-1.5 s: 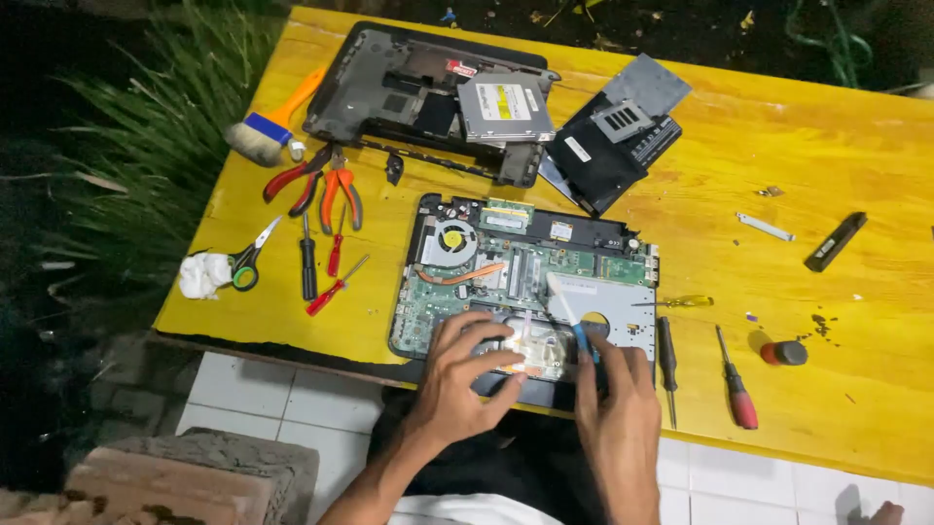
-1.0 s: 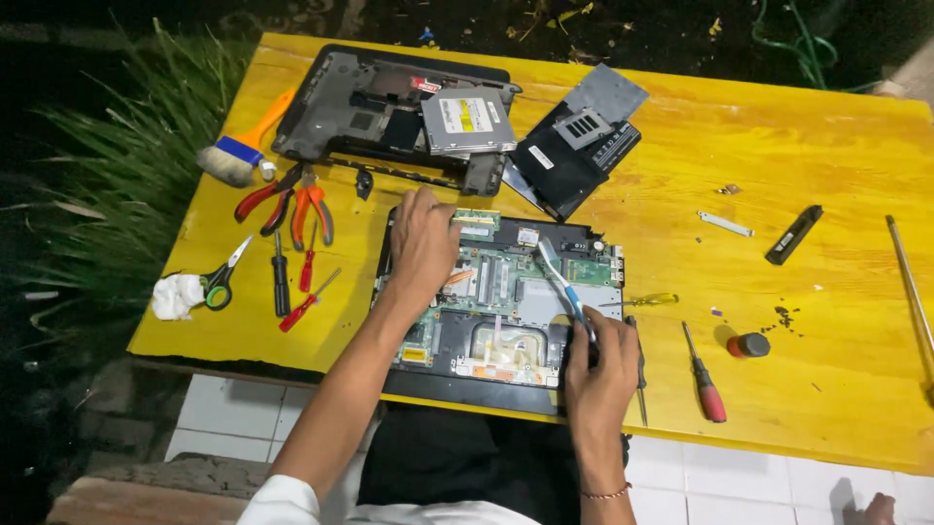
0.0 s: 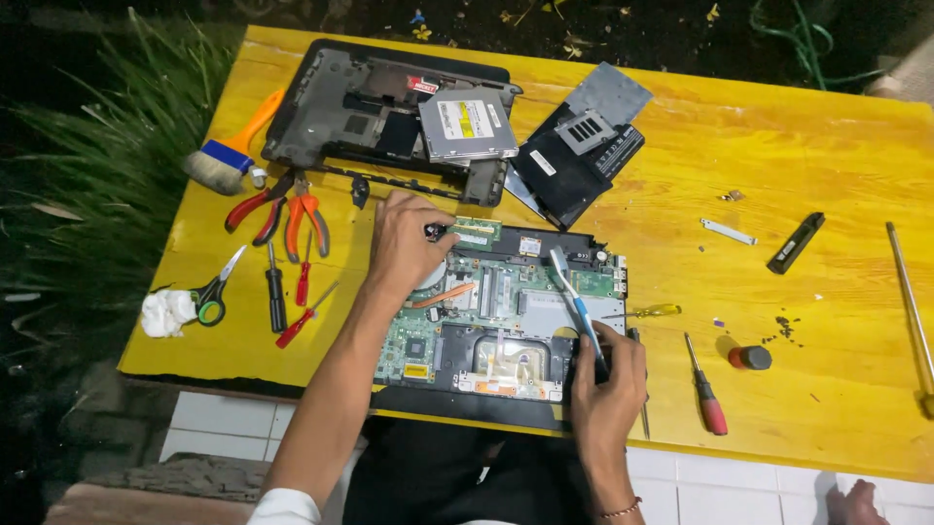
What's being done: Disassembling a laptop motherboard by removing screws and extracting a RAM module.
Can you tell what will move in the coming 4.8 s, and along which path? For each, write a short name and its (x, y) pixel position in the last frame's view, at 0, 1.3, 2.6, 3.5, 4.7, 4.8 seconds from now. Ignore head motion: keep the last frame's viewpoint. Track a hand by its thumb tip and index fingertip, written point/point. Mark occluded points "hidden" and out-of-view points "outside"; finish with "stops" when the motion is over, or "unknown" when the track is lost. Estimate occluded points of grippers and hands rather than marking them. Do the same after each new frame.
green RAM module: (476, 229) (475, 233) (557, 329) stops
slim black screwdriver: (641, 379) (641, 379) (643, 366) (611, 396) (593, 393) (592, 393)
left hand: (459, 239)/(452, 219) (465, 243)/(458, 235) (549, 330)/(561, 324) (539, 326)/(560, 328) (547, 320)/(560, 326) (547, 321)/(559, 328)
right hand: (587, 340)/(595, 324) (586, 338)/(592, 328) (644, 387)/(659, 362) (590, 375)/(603, 378) (577, 370)/(588, 381) (577, 371)/(585, 383)

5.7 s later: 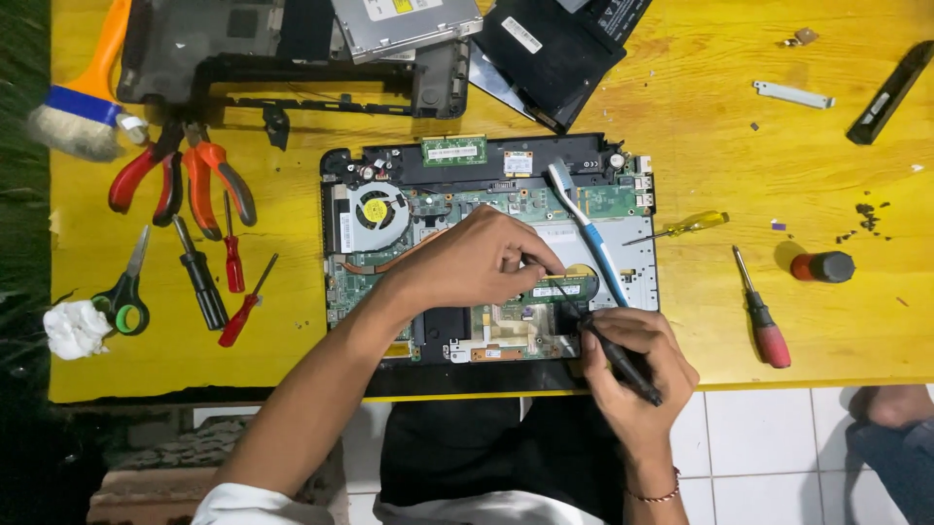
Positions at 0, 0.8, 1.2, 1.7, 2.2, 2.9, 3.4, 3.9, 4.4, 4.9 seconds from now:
slim black screwdriver: (614, 354) (618, 349) (619, 349) (618, 347) (618, 349) (618, 349) (619, 351) (617, 350) (638, 353) (637, 352)
right hand: (589, 332)/(602, 338) (597, 325)/(610, 336) (600, 326)/(612, 331) (597, 325)/(607, 335) (597, 326)/(610, 335) (598, 325)/(611, 336) (598, 327)/(610, 338) (596, 327)/(611, 339) (622, 329)/(633, 339) (621, 324)/(633, 338)

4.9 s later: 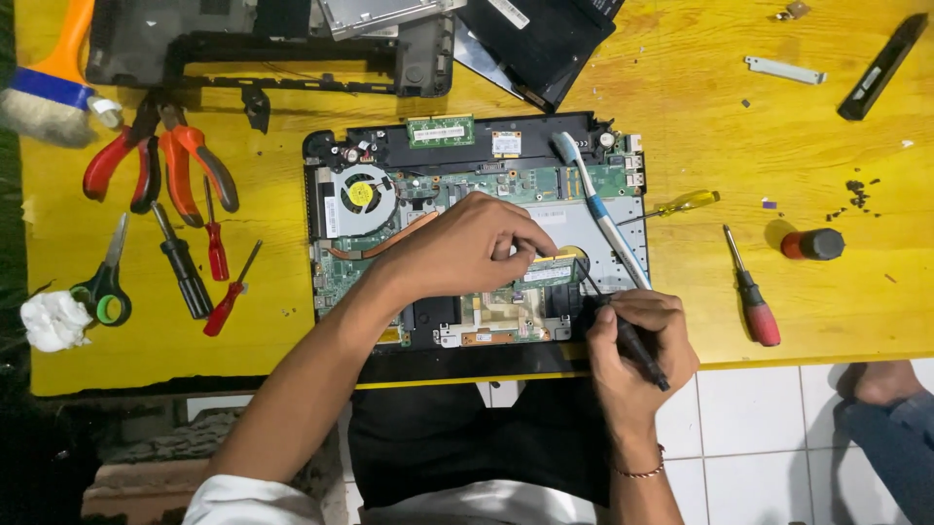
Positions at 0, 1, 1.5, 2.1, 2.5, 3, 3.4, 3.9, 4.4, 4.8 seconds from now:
green RAM module: (549, 270) (563, 291) (561, 294) (559, 295) (560, 294) (559, 295) (558, 297) (565, 288) (551, 288) (546, 292)
slim black screwdriver: (626, 331) (636, 322) (632, 325) (632, 325) (632, 325) (628, 326) (625, 326) (636, 323) (640, 317) (648, 326)
left hand: (532, 252)/(557, 258) (528, 271)/(561, 270) (551, 278)/(553, 287) (553, 264)/(554, 284) (556, 271)/(552, 290) (562, 270)/(555, 288) (568, 274)/(559, 293) (566, 319)/(594, 278) (550, 307)/(566, 273) (541, 317)/(552, 277)
right hand: (610, 304)/(622, 318) (592, 291)/(620, 305) (592, 297)/(618, 311) (592, 295)/(616, 311) (592, 297)/(616, 313) (586, 297)/(610, 313) (582, 300)/(605, 316) (599, 293)/(623, 309) (623, 298)/(634, 303) (650, 322)/(636, 304)

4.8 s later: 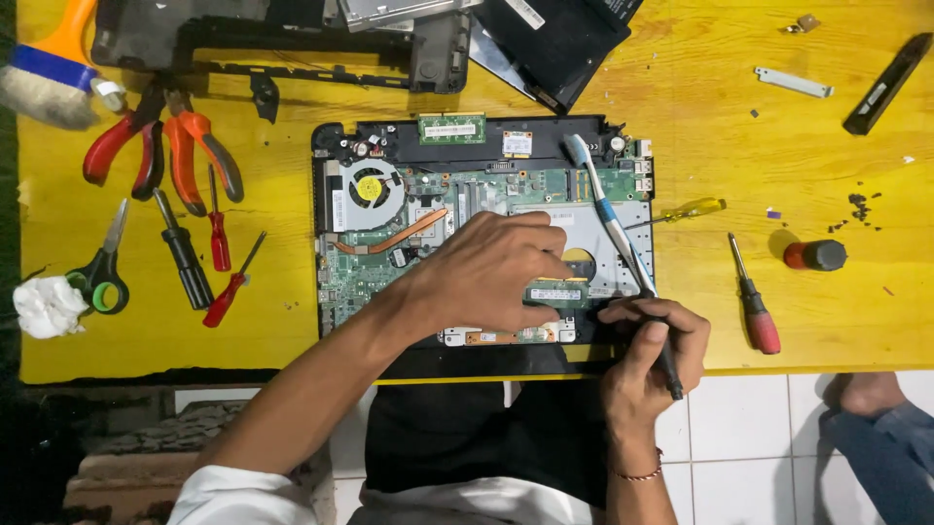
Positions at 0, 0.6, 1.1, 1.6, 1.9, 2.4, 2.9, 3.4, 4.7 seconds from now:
slim black screwdriver: (658, 330) (641, 330) (647, 349) (623, 368) (616, 363) (601, 360) stops
left hand: (550, 316)/(562, 278) (563, 308)/(561, 281) (555, 308)/(557, 282) (549, 312)/(549, 278) stops
right hand: (661, 325)/(645, 307) (625, 328)/(641, 307) (630, 327)/(649, 308) (599, 323)/(612, 331) (590, 319)/(608, 331) (574, 317)/(597, 329) stops

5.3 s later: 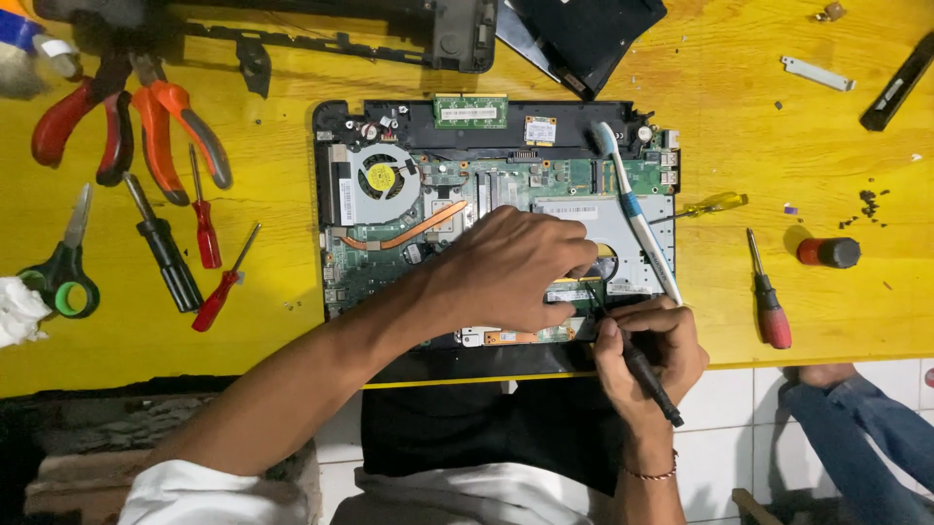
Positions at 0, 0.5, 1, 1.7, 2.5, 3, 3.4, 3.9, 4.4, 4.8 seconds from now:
green RAM module: (571, 292) (570, 292) (568, 293) (570, 291) (571, 293) (571, 292) (571, 292) (571, 292) (600, 288) (594, 301)
slim black screwdriver: (638, 363) (639, 363) (641, 365) (638, 363) (639, 363) (642, 361) (641, 362) (646, 360) (660, 344) (650, 353)
left hand: (562, 305)/(569, 275) (565, 303)/(572, 276) (562, 305)/(562, 281) (562, 305)/(563, 280) (563, 306)/(562, 282) (564, 305)/(562, 280) (563, 304)/(563, 281) (562, 303)/(563, 281) (599, 304)/(581, 293) (603, 282)/(552, 305)
right hand: (609, 318)/(628, 329) (606, 318)/(628, 330) (614, 315)/(628, 332) (608, 314)/(622, 334) (612, 310)/(622, 331) (616, 311)/(628, 329) (613, 311)/(627, 332) (623, 309)/(638, 328) (641, 315)/(628, 281) (633, 294)/(616, 311)

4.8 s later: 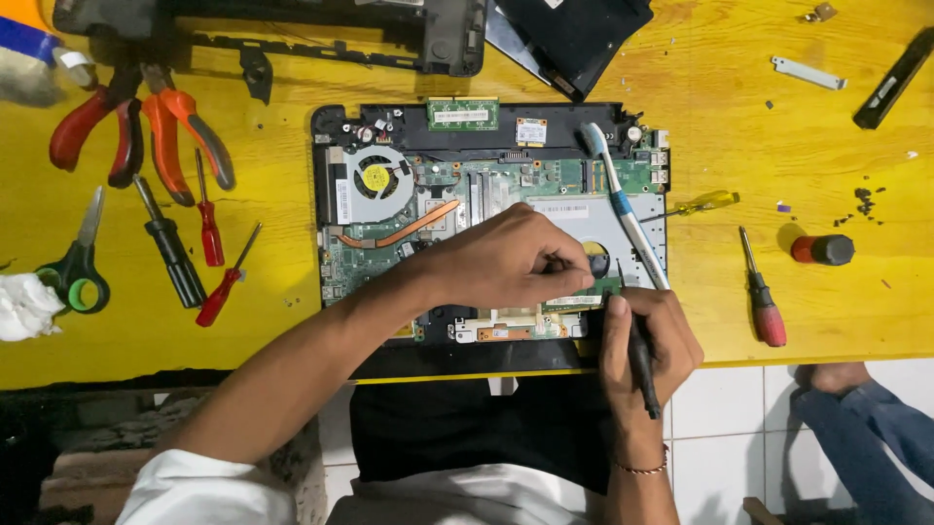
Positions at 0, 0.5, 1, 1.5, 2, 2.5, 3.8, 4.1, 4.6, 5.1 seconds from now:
green RAM module: (582, 296) (591, 291) (596, 294) (594, 293) (593, 292) (592, 291) (582, 268) stops
slim black screwdriver: (639, 349) (648, 356) (641, 351) (643, 350) (644, 351) (643, 351) (673, 363) (648, 366) (633, 361) (624, 358)
left hand: (588, 276)/(538, 299) (581, 285)/(588, 286) (573, 292)/(597, 288) (566, 299)/(604, 278) (559, 298)/(606, 278) (584, 294)/(607, 280) (579, 258)/(597, 261) (577, 257)/(593, 258) stops
right hand: (622, 290)/(607, 307) (640, 292)/(616, 323) (624, 289)/(618, 312) (627, 289)/(618, 313) (618, 289)/(620, 312) (628, 291)/(616, 314) (649, 322)/(660, 322) (616, 327)/(631, 325) (601, 325)/(597, 321) (591, 324)/(581, 319)

